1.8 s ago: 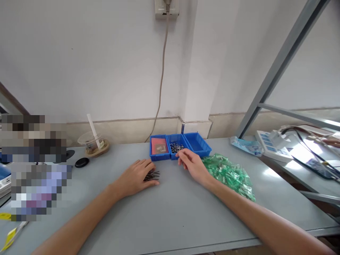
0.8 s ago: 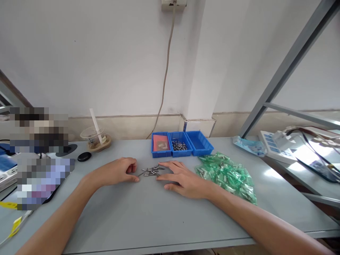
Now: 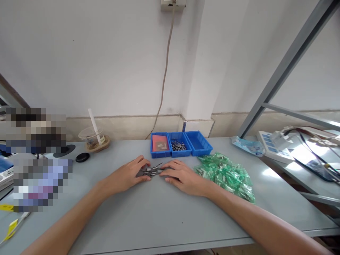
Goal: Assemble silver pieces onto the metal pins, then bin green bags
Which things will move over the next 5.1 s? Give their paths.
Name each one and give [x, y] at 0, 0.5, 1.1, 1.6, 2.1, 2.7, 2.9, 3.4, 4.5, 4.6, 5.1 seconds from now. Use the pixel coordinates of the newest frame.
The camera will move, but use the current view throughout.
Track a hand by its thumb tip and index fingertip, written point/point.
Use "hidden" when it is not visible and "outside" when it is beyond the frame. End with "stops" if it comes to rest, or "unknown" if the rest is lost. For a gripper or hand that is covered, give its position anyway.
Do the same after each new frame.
silver metal pin: hidden hidden hidden hidden [164, 172] [165, 173] [164, 172] [168, 165] [170, 162] [171, 160] [172, 158]
left hand: [150, 177]/[151, 169] [155, 174]/[154, 170] [156, 175]/[160, 164] [156, 174]/[157, 169] [156, 174]/[156, 169] [159, 175]/[160, 173] stops
right hand: [167, 179]/[159, 176] [167, 178]/[159, 173] [167, 178]/[159, 174] [167, 178]/[159, 173] [170, 174]/[168, 175] [168, 173]/[169, 174] [169, 173]/[170, 176] [173, 165]/[169, 168] [175, 162]/[171, 165] [176, 161]/[173, 164] [177, 159]/[174, 161]

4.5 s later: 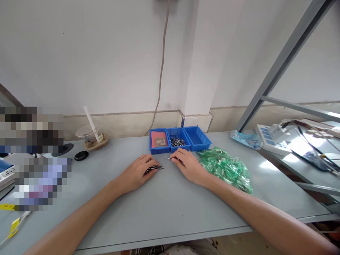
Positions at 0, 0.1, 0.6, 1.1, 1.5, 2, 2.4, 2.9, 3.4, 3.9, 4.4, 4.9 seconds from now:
silver metal pin: [169, 158] [170, 156] [171, 153] [171, 153] [171, 153] [173, 151] [170, 153] [173, 152] [179, 145] hidden hidden hidden
right hand: [174, 158]/[170, 161] [175, 156]/[172, 159] [176, 154]/[173, 157] [175, 155]/[173, 156] [175, 155]/[174, 156] [175, 154]/[175, 154] [174, 155]/[173, 159] [172, 156]/[177, 157] [181, 143]/[182, 154] [168, 177]/[160, 175] [168, 175]/[158, 174] [168, 174]/[160, 176]

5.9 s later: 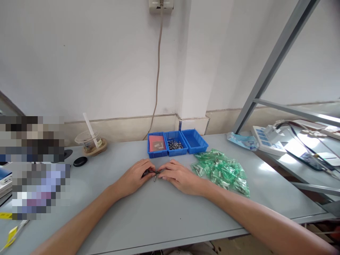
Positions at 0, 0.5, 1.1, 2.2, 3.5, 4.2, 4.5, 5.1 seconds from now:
silver metal pin: [156, 177] [155, 175] [154, 174] [169, 157] [171, 153] [172, 152] [176, 150] [183, 149]
right hand: [165, 177]/[158, 179] [167, 180]/[156, 182] [167, 179]/[153, 179] [174, 158]/[169, 157] [173, 154]/[174, 161] [174, 151]/[177, 160] [176, 149]/[178, 156] [184, 144]/[184, 152]

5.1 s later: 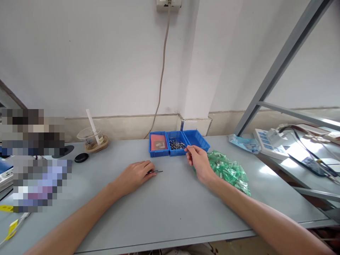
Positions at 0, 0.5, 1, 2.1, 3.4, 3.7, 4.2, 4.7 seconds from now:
silver metal pin: [159, 171] [159, 171] [161, 173] [164, 166] [169, 158] stops
left hand: [155, 173]/[152, 174] [155, 173]/[153, 173] [158, 175]/[155, 175] [154, 173]/[156, 172] [155, 175]/[161, 171] [155, 175]/[158, 173] [154, 174]/[157, 173] [153, 173]/[157, 169]
right hand: [187, 144]/[186, 152] [172, 160]/[169, 163] [165, 173]/[165, 176] [169, 165]/[167, 169] [172, 159]/[172, 161] stops

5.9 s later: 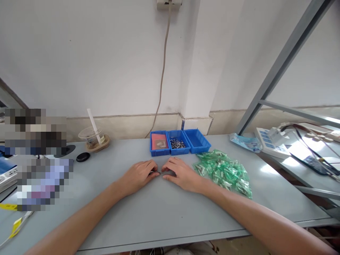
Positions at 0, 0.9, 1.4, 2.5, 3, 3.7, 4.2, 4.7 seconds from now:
right hand: [165, 177]/[164, 174] [175, 155]/[176, 159] [176, 154]/[178, 160] [166, 176]/[163, 177] [165, 177]/[158, 178] [167, 171]/[161, 174] [166, 174]/[162, 172] [170, 170]/[163, 171]

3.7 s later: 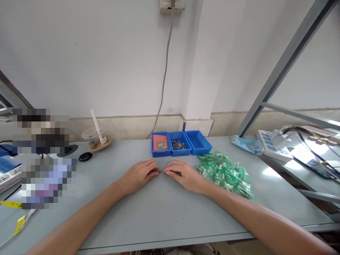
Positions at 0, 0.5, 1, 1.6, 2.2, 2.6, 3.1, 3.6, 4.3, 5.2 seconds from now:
silver metal pin: hidden [162, 172] [164, 170] [173, 159] [181, 147] hidden hidden hidden hidden hidden
silver metal pin: hidden hidden hidden hidden hidden [159, 174] [161, 173] [163, 173] [168, 166] [173, 157]
left hand: [158, 172]/[157, 174] [159, 174]/[157, 175] [159, 175]/[159, 173] [156, 172]/[156, 173] [156, 174]/[152, 172] [157, 175]/[154, 174] [157, 174]/[156, 175] [155, 171]/[154, 172] [156, 174]/[151, 172] [155, 174]/[149, 169]
right hand: [168, 172]/[162, 175] [167, 174]/[163, 173] [170, 171]/[164, 172] [178, 160]/[175, 160] [183, 146]/[181, 153] [167, 182]/[161, 182] [168, 178]/[161, 178] [170, 176]/[167, 177] [175, 165]/[171, 168] [177, 160]/[175, 160]

